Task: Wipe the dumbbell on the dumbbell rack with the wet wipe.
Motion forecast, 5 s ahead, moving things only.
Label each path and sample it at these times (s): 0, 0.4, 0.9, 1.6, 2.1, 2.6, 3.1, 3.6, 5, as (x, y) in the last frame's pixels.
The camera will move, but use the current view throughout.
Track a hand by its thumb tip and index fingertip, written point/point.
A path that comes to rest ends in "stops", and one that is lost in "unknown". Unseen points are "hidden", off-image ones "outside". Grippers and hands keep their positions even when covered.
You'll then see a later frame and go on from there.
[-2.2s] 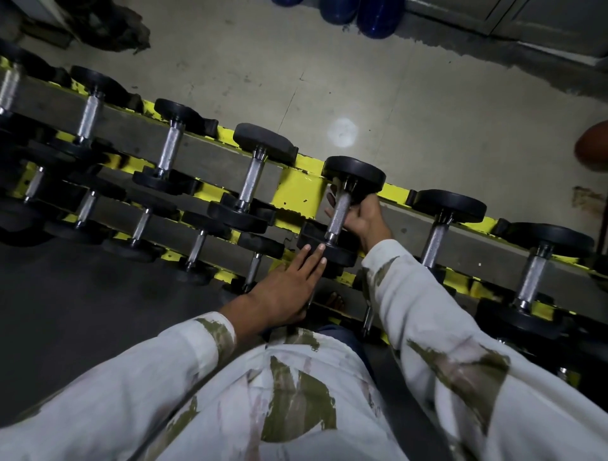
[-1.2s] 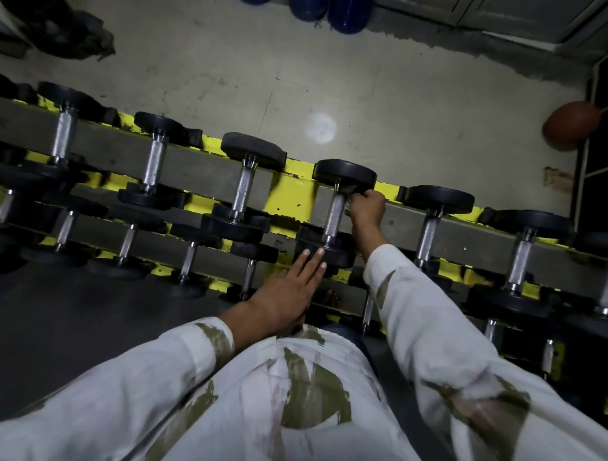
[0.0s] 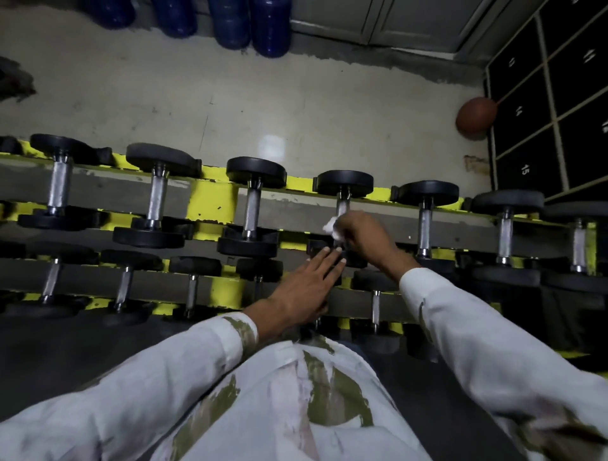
white wet wipe: (333, 228) (336, 213) (344, 245) (353, 227) (352, 208) (331, 218) (331, 228) (332, 239) (332, 242)
left hand: (326, 300)/(340, 255) (333, 295)/(341, 257) (345, 293)/(346, 253) (340, 299)/(346, 253) (329, 295)/(343, 254) (327, 297)/(342, 255) (339, 294)/(343, 253) stops
right hand: (341, 239)/(339, 236) (346, 228)/(337, 226) (350, 244)/(348, 238) (354, 231)/(350, 223) (352, 205)/(355, 199) (343, 221)/(336, 209) (341, 221)/(338, 220) (340, 245)/(341, 242) (340, 244)/(338, 243)

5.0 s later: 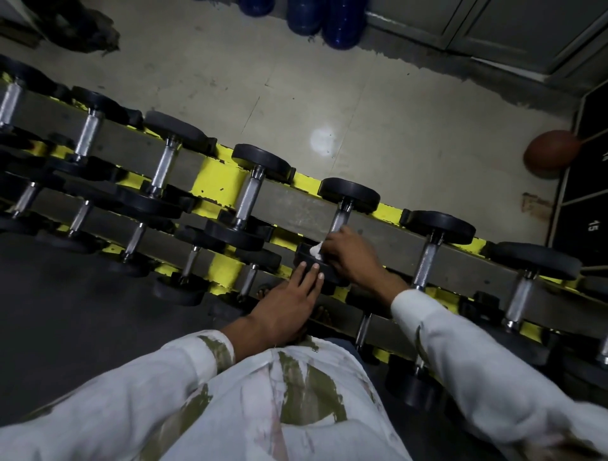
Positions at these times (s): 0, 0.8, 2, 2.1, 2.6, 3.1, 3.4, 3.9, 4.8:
white wet wipe: (316, 251) (333, 255) (343, 216) (336, 218) (326, 235) (316, 252) (330, 236) (348, 225) hidden
left hand: (306, 305)/(322, 268) (304, 307)/(319, 270) (302, 309)/(318, 270) (303, 308)/(320, 269) (299, 305)/(320, 269) (306, 307)/(320, 269) (315, 321)/(321, 270) (304, 313)/(322, 270) (302, 317)/(320, 270)
right hand: (323, 255)/(322, 254) (337, 260)/(343, 263) (344, 216)/(347, 214) (340, 222)/(340, 211) (345, 229)/(335, 210) (329, 260)/(323, 252) (336, 243)/(334, 237) (353, 223)/(348, 215) (332, 244)/(329, 233)

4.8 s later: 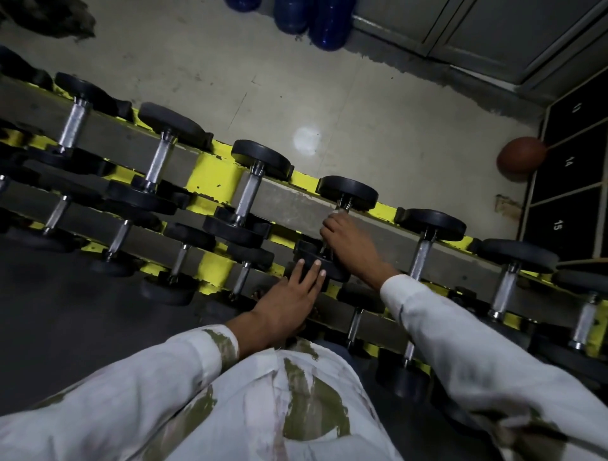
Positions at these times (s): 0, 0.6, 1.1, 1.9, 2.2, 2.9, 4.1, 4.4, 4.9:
white wet wipe: hidden hidden hidden (328, 220) (344, 235) hidden (337, 250) (312, 249) (321, 239)
left hand: (304, 313)/(322, 267) (304, 304)/(321, 267) (306, 302)/(323, 266) (302, 303)/(322, 267) (304, 300)/(323, 267) (299, 302)/(322, 267) (306, 302)/(320, 267) stops
right hand: (332, 241)/(328, 230) (319, 246)/(315, 241) (330, 244)/(324, 237) (351, 205)/(334, 204) (351, 215)/(351, 213) (321, 232)/(322, 229) (338, 259)/(339, 253) (320, 248)/(317, 249) (323, 232)/(321, 229)

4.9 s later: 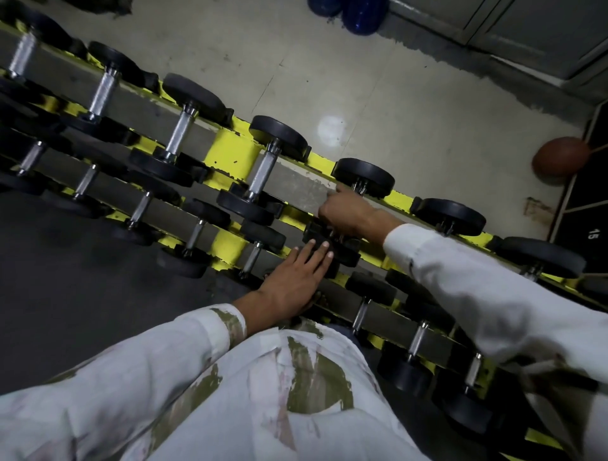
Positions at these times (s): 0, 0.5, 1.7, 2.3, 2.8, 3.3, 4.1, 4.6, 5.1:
white wet wipe: (332, 221) (342, 211) hidden hidden (343, 224) (344, 198) (417, 236) (433, 246) (432, 273)
left hand: (311, 281)/(328, 247) (308, 284)/(328, 246) (303, 286)/(328, 248) (303, 283)/(327, 249) (300, 290)/(326, 250) (304, 279)/(330, 249) (384, 322)/(408, 282) (407, 338)/(427, 300) (409, 341)/(428, 299)
right hand: (334, 214)/(333, 211) (350, 223)/(348, 211) (336, 210)/(338, 205) (333, 222)/(332, 219) (351, 228)/(348, 221) (363, 195)/(353, 188) (423, 244)/(418, 238) (441, 254)/(431, 251) (437, 280)/(435, 276)

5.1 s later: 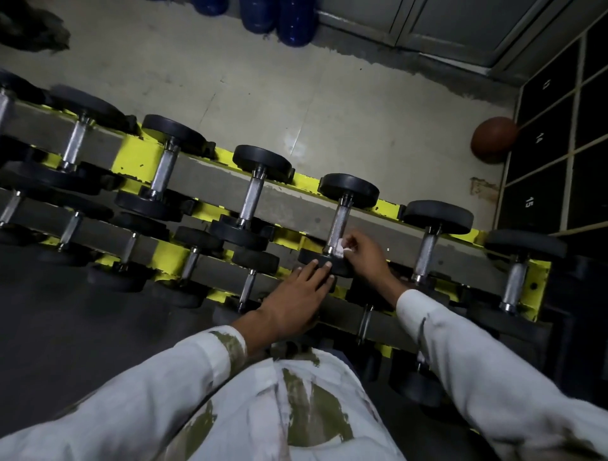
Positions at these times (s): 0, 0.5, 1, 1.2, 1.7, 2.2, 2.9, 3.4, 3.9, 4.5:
white wet wipe: (340, 247) (351, 224) (331, 214) (334, 209) hidden hidden (340, 242) (352, 212) (335, 231) (339, 238)
left hand: (316, 313)/(330, 270) (305, 297)/(328, 269) (303, 295)/(326, 269) (301, 296)/(326, 269) (317, 311)/(329, 270) (323, 314)/(331, 270) (331, 310)/(332, 274) (323, 310)/(330, 278) (325, 315)/(329, 282) (326, 315)/(327, 282)
right hand: (347, 252)/(343, 248) (350, 218)/(350, 207) (337, 219)/(337, 211) (330, 235)/(327, 227) (329, 233)/(326, 231) (332, 251)/(330, 252) (346, 248)/(341, 242) (349, 212)/(353, 209) (339, 227)/(340, 227) (321, 244)/(321, 247)

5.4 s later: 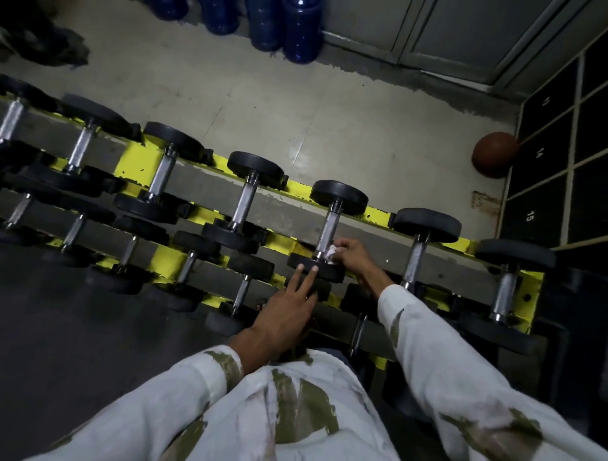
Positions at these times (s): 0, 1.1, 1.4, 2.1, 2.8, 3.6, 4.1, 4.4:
white wet wipe: (333, 252) (323, 216) (327, 219) (339, 229) (324, 220) (323, 228) (322, 234) (339, 229)
left hand: (307, 316)/(316, 285) (296, 300)/(314, 262) (295, 301)/(314, 263) (295, 302)/(314, 262) (297, 301)/(312, 263) (295, 305)/(312, 264) (292, 303)/(312, 263) (290, 300)/(312, 263)
right hand: (333, 259)/(329, 252) (331, 230)/(328, 223) (337, 229)/(330, 217) (339, 224)/(335, 221) (331, 231)/(329, 221) (320, 229)/(318, 227) (330, 243)/(326, 233) (342, 219)/(337, 217)

